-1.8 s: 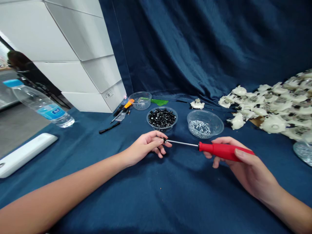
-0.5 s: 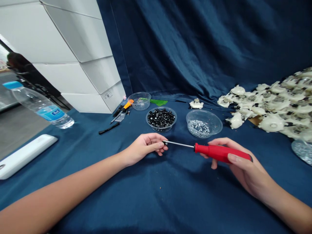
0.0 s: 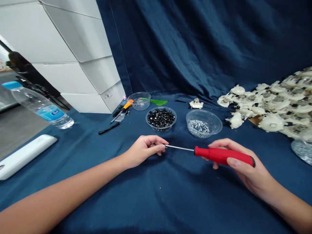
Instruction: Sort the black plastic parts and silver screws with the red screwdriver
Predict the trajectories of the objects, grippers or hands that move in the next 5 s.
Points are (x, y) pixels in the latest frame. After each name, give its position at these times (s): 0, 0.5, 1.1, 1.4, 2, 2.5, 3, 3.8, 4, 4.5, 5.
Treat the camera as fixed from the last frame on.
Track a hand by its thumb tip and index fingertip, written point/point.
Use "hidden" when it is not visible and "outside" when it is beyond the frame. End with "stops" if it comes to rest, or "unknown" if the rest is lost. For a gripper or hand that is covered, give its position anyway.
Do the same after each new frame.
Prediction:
red screwdriver: (214, 155) (204, 158) (216, 150) (205, 153) (204, 154) (207, 151) stops
small black plastic part: (164, 146) (162, 144) (183, 111) (161, 137) (161, 142) (161, 139) (161, 141) (164, 147) (162, 144) stops
right hand: (223, 156)/(210, 148) (201, 164)/(198, 156) (220, 146)/(206, 157) (205, 159)/(209, 150) (203, 159)/(207, 153) (206, 156)/(210, 150) (206, 158)/(209, 152) (205, 154)/(208, 156) (206, 154)/(210, 157) stops

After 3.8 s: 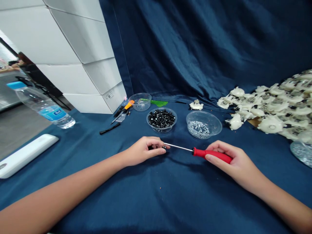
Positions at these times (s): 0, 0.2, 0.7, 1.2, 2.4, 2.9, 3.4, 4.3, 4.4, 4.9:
red screwdriver: (206, 154) (206, 154) (207, 153) (207, 153) (206, 152) (208, 155) (207, 148) (208, 145) stops
left hand: (167, 152)/(170, 150) (166, 148)/(168, 146) (166, 148)/(169, 146) (166, 146)/(170, 145) (167, 145)/(170, 142) (167, 148)/(172, 145) (166, 146)/(170, 143) (166, 148)/(171, 146) stops
right hand: (205, 154)/(208, 156) (206, 154)/(209, 157) (208, 155)/(211, 155) (207, 155)/(210, 155) (207, 158)/(209, 150) (216, 145)/(212, 152) (225, 136)/(216, 145) (222, 141)/(218, 135) (222, 143)/(219, 133) (223, 141)/(216, 134)

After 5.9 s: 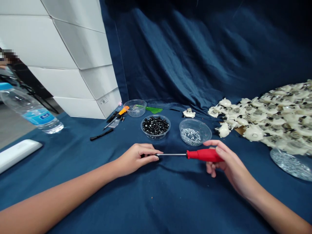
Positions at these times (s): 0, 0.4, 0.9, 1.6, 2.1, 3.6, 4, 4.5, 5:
right hand: (213, 146)/(204, 145) (216, 147)/(207, 142) (213, 145)/(203, 148) (210, 151)/(208, 142) (209, 153)/(209, 142) (211, 147)/(204, 143) (212, 151)/(209, 137) (219, 150)/(209, 139) (211, 149)/(208, 139)

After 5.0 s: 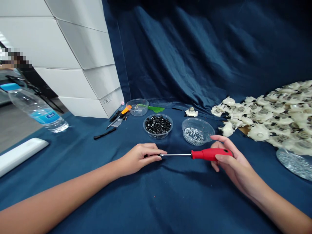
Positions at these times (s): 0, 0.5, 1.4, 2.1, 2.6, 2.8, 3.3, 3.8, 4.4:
small black plastic part: (160, 155) (159, 152) (160, 152) (159, 150) (159, 149) (159, 148) (159, 149) stops
left hand: (161, 158)/(168, 154) (161, 156)/(168, 152) (162, 154)/(168, 152) stops
right hand: (215, 149)/(213, 138) (217, 147)/(210, 138) (216, 153)/(213, 136) (217, 143)/(208, 141) (216, 144)/(207, 148) stops

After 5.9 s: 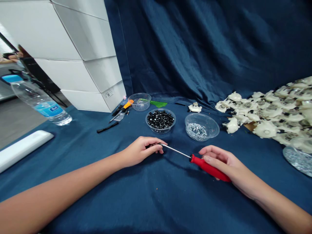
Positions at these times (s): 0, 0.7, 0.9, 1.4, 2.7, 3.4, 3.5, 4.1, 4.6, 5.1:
red screwdriver: (202, 164) (202, 158) (202, 157) (202, 158) (203, 160) (201, 157) (201, 157) (207, 155) (242, 129) (226, 134)
right hand: (203, 156)/(199, 155) (203, 159)/(201, 157) (203, 159)/(201, 157) (203, 160)/(201, 158) (209, 145)/(202, 154) (203, 154)/(201, 159) (203, 153)/(202, 159) (208, 150)/(207, 156) (252, 127)/(245, 130) (231, 134)/(235, 133)

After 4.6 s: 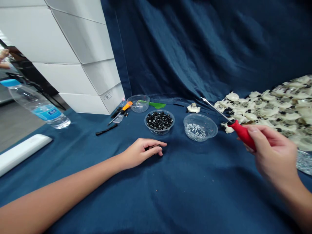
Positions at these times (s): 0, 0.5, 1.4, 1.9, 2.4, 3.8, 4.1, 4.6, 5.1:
red screwdriver: (238, 129) (223, 135) (223, 131) (221, 131) (231, 127) (232, 128) (235, 127) (232, 127) (230, 129)
small black plastic part: hidden hidden hidden hidden hidden (176, 141) (177, 145) (178, 149) (179, 152)
nearly empty clear plastic dish: (138, 103) (138, 103) (141, 102) (161, 99) (143, 103) (148, 103) stops
left hand: (163, 148)/(167, 146) (163, 149)/(168, 147) (133, 100)/(127, 99) (150, 98)/(146, 101) (137, 96)/(132, 98) (177, 141)/(184, 143) (179, 147)/(184, 146) (180, 150)/(183, 150) (181, 153)/(184, 153)
right hand: (248, 127)/(242, 130) (228, 134)/(232, 133) (228, 136)/(228, 134) (226, 137)/(226, 134) (230, 132)/(234, 126) (241, 127)/(237, 122) (248, 127)/(243, 121) (243, 129)/(240, 122) (236, 131)/(234, 122)

